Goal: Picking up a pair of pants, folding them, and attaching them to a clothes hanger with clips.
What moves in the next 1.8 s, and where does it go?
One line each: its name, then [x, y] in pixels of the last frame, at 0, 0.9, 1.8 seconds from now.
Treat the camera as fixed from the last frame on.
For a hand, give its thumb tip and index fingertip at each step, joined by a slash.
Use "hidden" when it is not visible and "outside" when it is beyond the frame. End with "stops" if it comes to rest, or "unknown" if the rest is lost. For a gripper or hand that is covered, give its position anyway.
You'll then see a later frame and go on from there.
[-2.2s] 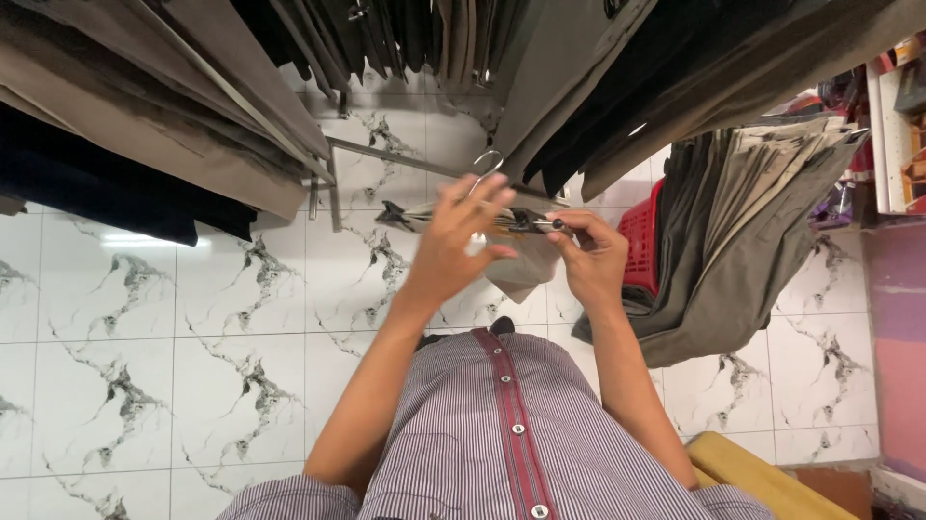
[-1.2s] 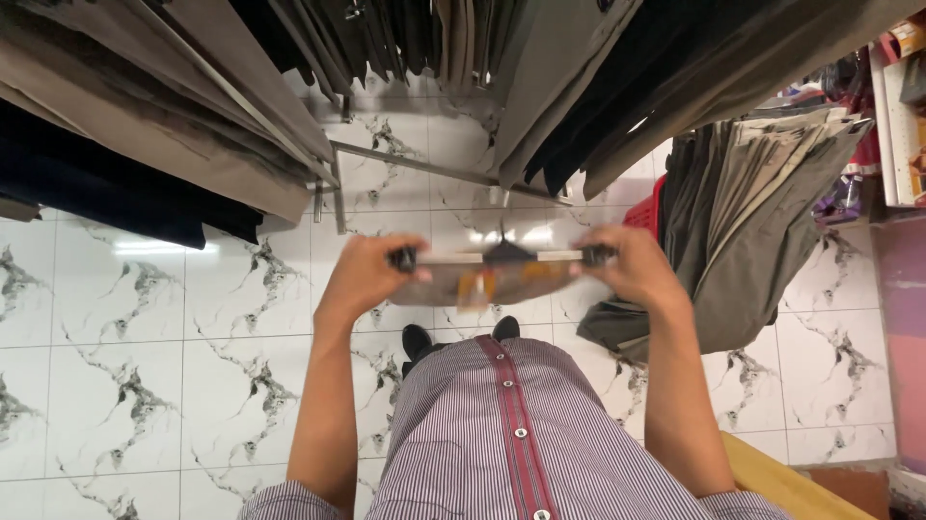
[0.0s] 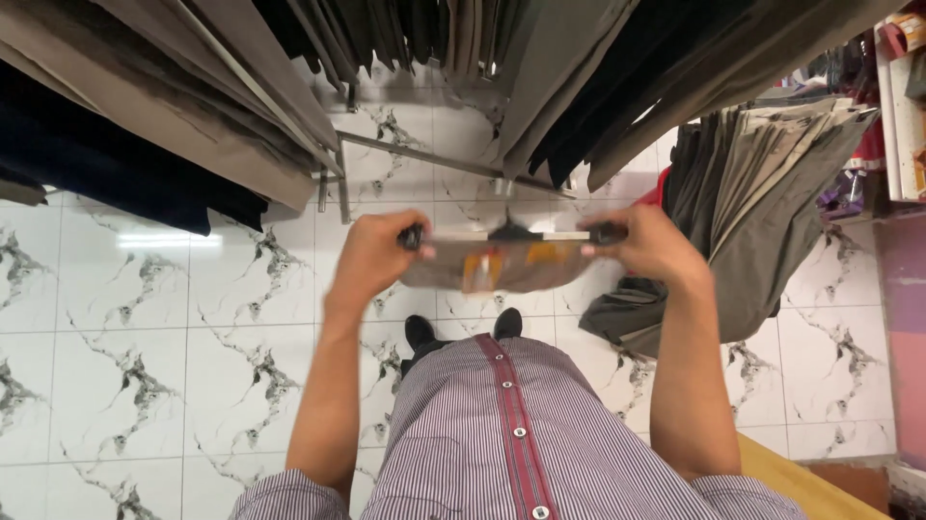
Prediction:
beige pants on a clip hanger: [503, 260] [504, 240] [520, 247]
left hand: [433, 258]/[429, 236] [443, 216]/[433, 200] [490, 259]/[493, 249]
right hand: [583, 256]/[581, 229] [586, 221]/[590, 190] [515, 199]/[533, 157]

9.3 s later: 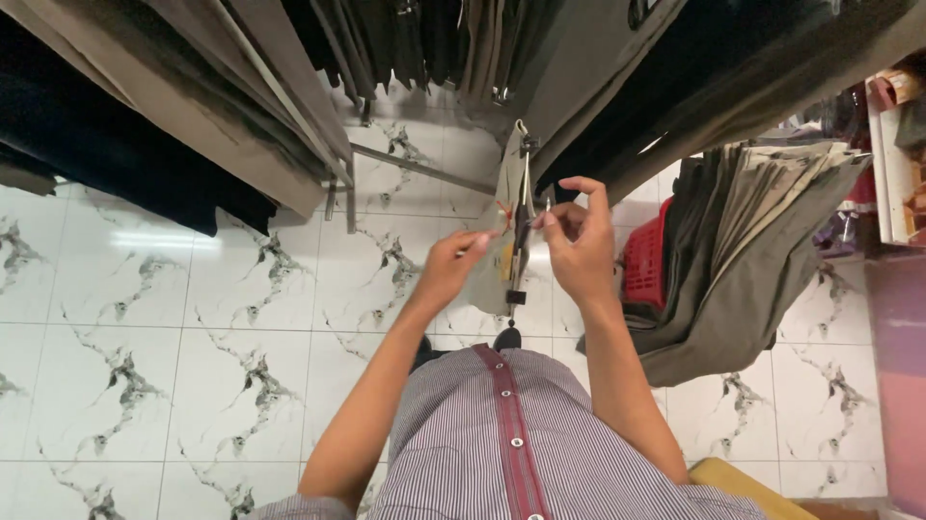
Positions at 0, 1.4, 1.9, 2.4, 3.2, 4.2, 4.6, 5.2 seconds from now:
beige pants on a clip hanger: [506, 231] [406, 202] [424, 241] [430, 244] [443, 237] [428, 240] [478, 227] [513, 220]
left hand: [488, 236]/[495, 231] [427, 228]/[441, 227] [403, 244]/[424, 246] [366, 239]/[383, 236] [386, 231]/[403, 231] [370, 229]/[386, 221] [490, 236]/[500, 222] [464, 256]/[459, 225]
right hand: [549, 221]/[561, 185] [597, 382]/[588, 379] [580, 367]/[577, 362] [582, 371]/[579, 365] [580, 377]/[578, 372] [586, 371]/[584, 365] [522, 280]/[524, 263] [531, 221]/[540, 230]

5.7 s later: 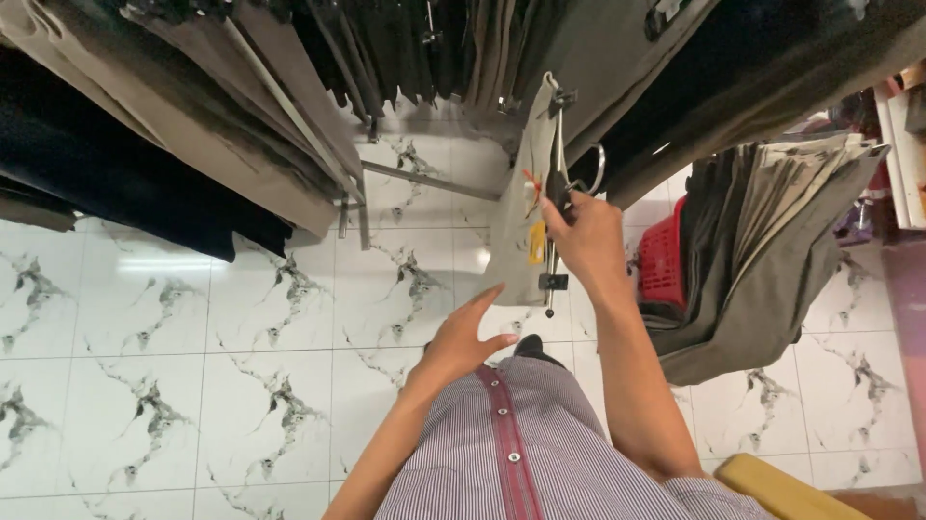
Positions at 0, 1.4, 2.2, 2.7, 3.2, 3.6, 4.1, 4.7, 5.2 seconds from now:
beige pants on a clip hanger: [530, 205] outside [552, 17] [548, 41] [537, 43] [538, 45] [549, 29] outside outside
left hand: [520, 335]/[502, 284] [546, 78]/[545, 70] [543, 92]/[529, 63] [512, 108]/[507, 98] [484, 125]/[483, 108] [496, 115]/[495, 111] [530, 139]/[523, 123] [420, 298]/[420, 297] [422, 283]/[424, 282]
right hand: [539, 207]/[548, 216] outside [564, 109]/[575, 84] [569, 132]/[568, 131] [578, 129]/[577, 130] [577, 134]/[574, 135] [562, 128]/[554, 125] outside outside

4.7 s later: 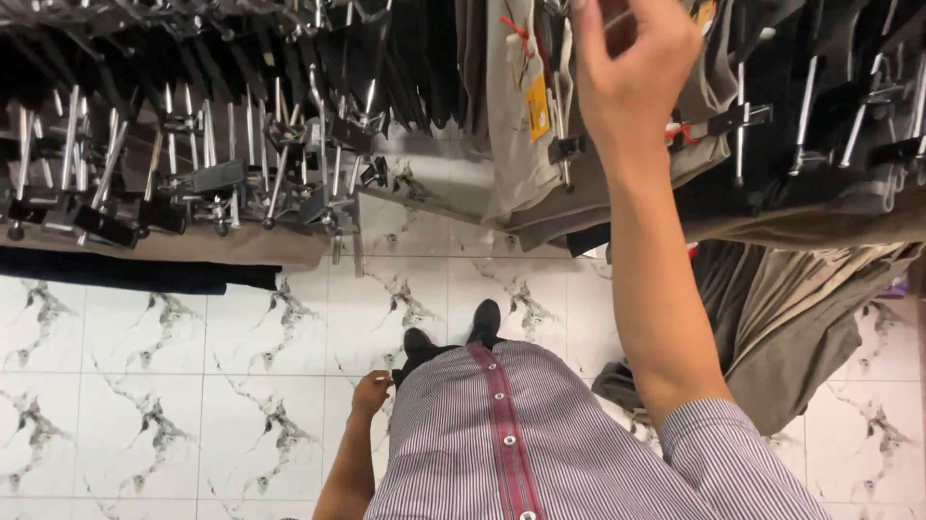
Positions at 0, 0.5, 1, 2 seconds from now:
beige pants on a clip hanger: [528, 123] [562, 125] [625, 133] [577, 151]
left hand: [391, 378]/[393, 374] [393, 365]/[398, 359] [407, 349]/[412, 346] [382, 387]/[385, 385]
right hand: outside/[586, 21] outside/[702, 30] outside/[783, 11] [375, 7]/[426, 62]

